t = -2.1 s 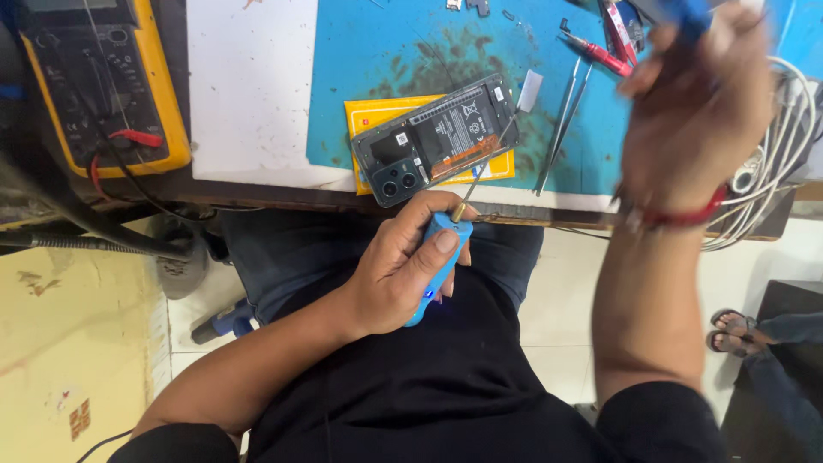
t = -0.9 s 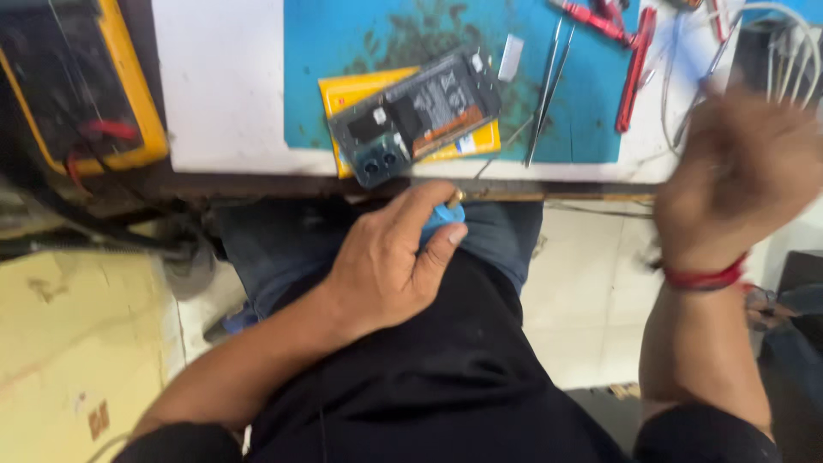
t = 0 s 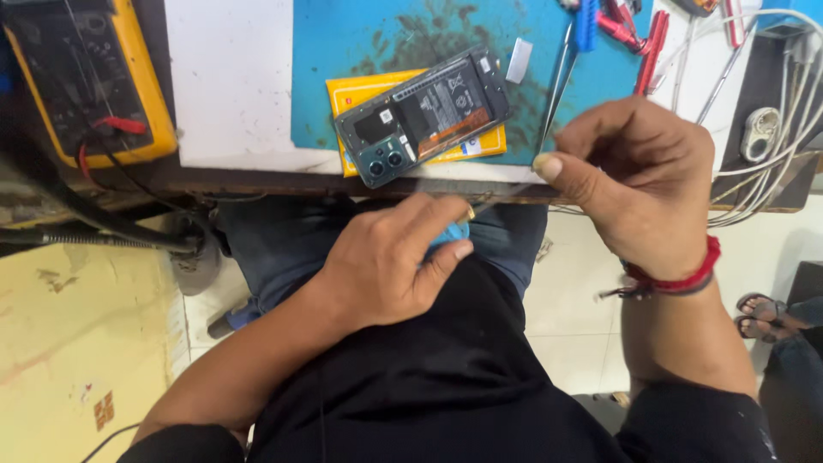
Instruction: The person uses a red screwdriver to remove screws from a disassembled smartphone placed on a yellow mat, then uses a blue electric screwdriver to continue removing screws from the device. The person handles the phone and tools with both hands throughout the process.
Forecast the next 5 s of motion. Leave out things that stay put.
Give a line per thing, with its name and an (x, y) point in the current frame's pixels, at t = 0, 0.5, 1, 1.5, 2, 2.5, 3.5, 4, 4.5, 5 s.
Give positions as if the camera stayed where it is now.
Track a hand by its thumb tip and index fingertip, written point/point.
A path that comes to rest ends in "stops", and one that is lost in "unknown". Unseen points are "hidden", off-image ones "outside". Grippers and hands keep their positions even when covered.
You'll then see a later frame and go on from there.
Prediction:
blue electric screwdriver: (451, 231) (442, 237) (547, 197) (538, 210) (535, 207) (535, 208) (526, 203) (522, 200) stops
disassembled smartphone: (422, 118) (422, 118) (422, 118) (414, 131) (397, 134) (397, 135) stops
left hand: (467, 249)/(462, 210) (464, 256)/(460, 215) (484, 205)/(460, 115) (433, 193)/(420, 121) (439, 157)/(465, 107) stops
right hand: (565, 175)/(582, 154) (728, 170)/(718, 168) (538, 215)/(549, 171) (514, 214)/(551, 186) (511, 211)/(546, 185) (511, 212)/(545, 181) (502, 208)/(535, 178) (500, 206)/(534, 175) stops

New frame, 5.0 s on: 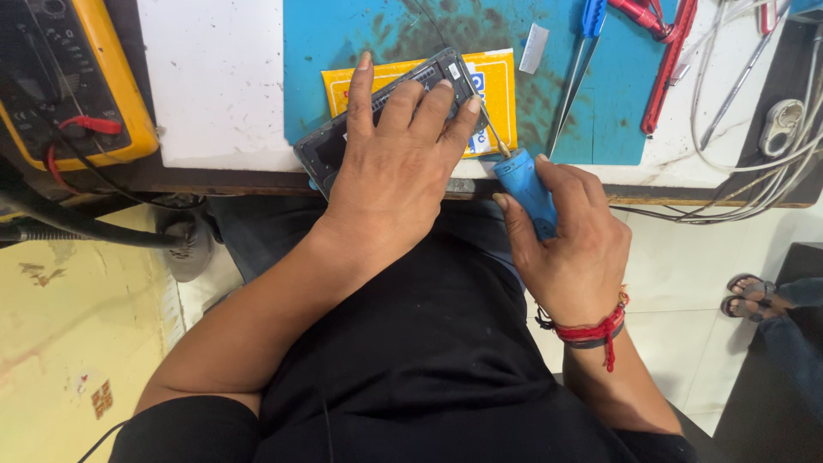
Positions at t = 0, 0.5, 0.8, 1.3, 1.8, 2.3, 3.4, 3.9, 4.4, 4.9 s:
blue electric screwdriver: (526, 190) (529, 194) (529, 196) (527, 197) (528, 199) (528, 200) (529, 202) (531, 207) stops
right hand: (502, 197)/(539, 163) (506, 200)/(544, 166) (505, 201)/(541, 167) (503, 202)/(541, 168) (506, 203)/(541, 171) (506, 205)/(544, 172) (505, 209)/(543, 174) (508, 212)/(545, 180) (509, 217)/(547, 185) (509, 216)/(546, 187)

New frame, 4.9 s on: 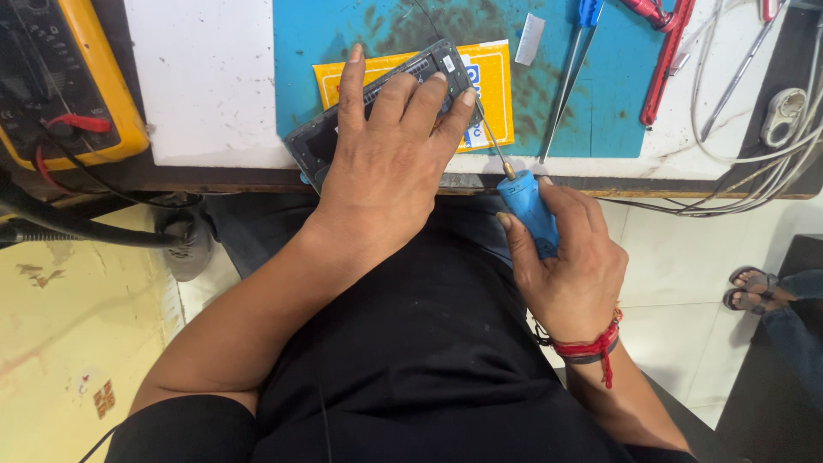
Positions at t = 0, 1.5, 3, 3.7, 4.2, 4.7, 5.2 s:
blue electric screwdriver: (529, 211) (519, 208) (518, 196) (522, 201) stops
right hand: (507, 214)/(545, 184) (499, 212)/(536, 184) (496, 201)/(532, 169) (500, 204)/(535, 172) stops

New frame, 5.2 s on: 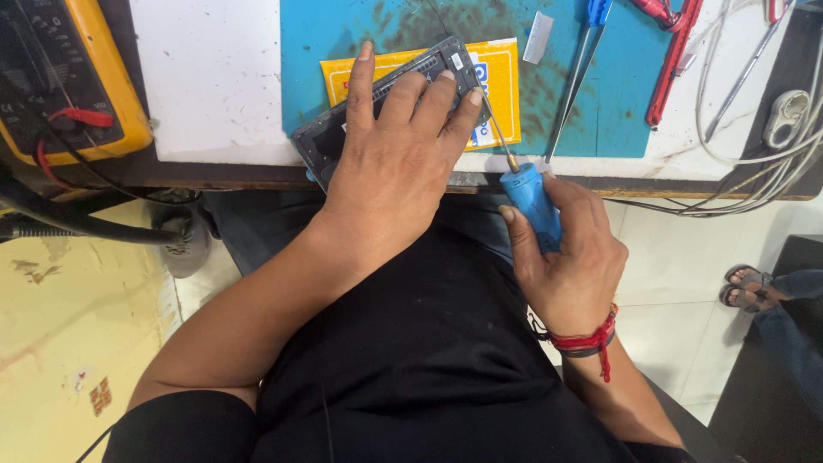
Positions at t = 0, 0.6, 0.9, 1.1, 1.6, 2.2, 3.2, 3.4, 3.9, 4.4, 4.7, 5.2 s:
blue electric screwdriver: (531, 205) (530, 206) (531, 206) (530, 202) (527, 186) (530, 176) (532, 169) (537, 169) (539, 170) (541, 172) (539, 174) (531, 176)
disassembled smartphone: (390, 113) (389, 113) (390, 113) (390, 114) (389, 115) (389, 114) (400, 118) (422, 116) stops
left hand: (443, 144)/(471, 91) (445, 143)/(471, 89) (445, 144)/(471, 89) (445, 145)/(472, 90) (444, 146)/(471, 91) (442, 150)/(471, 91) (388, 185)/(358, 108) (403, 188)/(390, 125) (406, 177)/(393, 125) stops
right hand: (507, 208)/(545, 177) (506, 208)/(545, 180) (506, 207)/(544, 179) (507, 206)/(544, 174) (504, 193)/(542, 160) (505, 185)/(544, 147) (507, 179)/(545, 146) (512, 176)/(549, 144) (517, 176)/(556, 149) (518, 178)/(559, 149) (515, 180)/(555, 147) (508, 184)/(547, 149)

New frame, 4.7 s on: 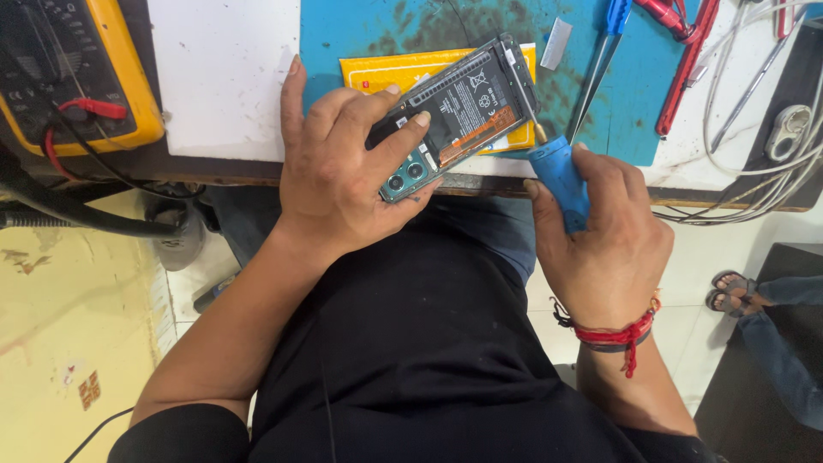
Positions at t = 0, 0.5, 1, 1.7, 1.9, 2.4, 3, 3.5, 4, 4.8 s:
blue electric screwdriver: (559, 179) (552, 181) (538, 190) (518, 199) (510, 205) (493, 209) (472, 215) (465, 218) (461, 218) (469, 208)
disassembled smartphone: (445, 117) (446, 117) (446, 118) (444, 117) (443, 117) (441, 115) (437, 115) (439, 105) (438, 99) (459, 88)
left hand: (425, 180)/(416, 127) (425, 182)/(417, 129) (423, 179)/(415, 127) (425, 179)/(415, 125) (424, 178)/(414, 125) (436, 195)/(352, 105) (433, 190)/(350, 102) (435, 193)/(347, 95) (438, 195)/(356, 92) (454, 195)/(405, 31)
right hand: (535, 184)/(577, 154) (528, 188)/(569, 155) (516, 201)/(556, 162) (499, 213)/(534, 171) (492, 217)/(526, 175) (478, 225)/(510, 181) (458, 233)/(486, 188) (450, 238)/(477, 188) (445, 236)/(472, 189) (456, 228)/(481, 182)

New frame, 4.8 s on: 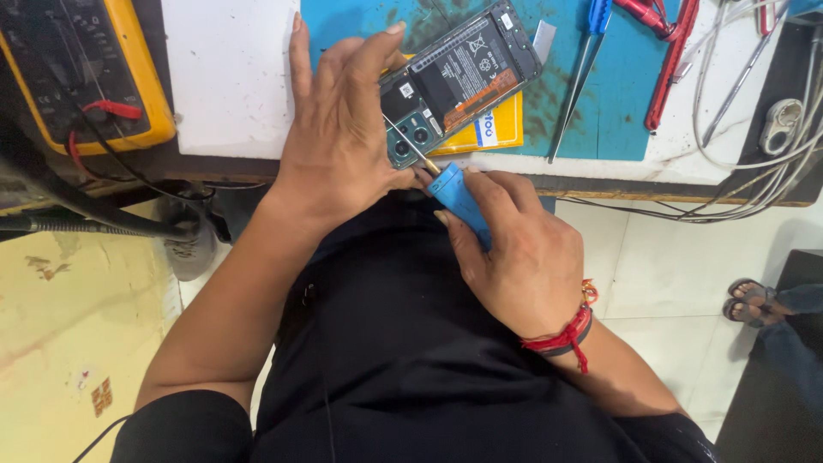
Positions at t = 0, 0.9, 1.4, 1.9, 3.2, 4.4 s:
left hand: (447, 190)/(393, 31) (414, 189)/(372, 30) (414, 179)/(378, 34) (416, 180)/(379, 34) (425, 179)/(380, 42) (418, 182)/(379, 45)

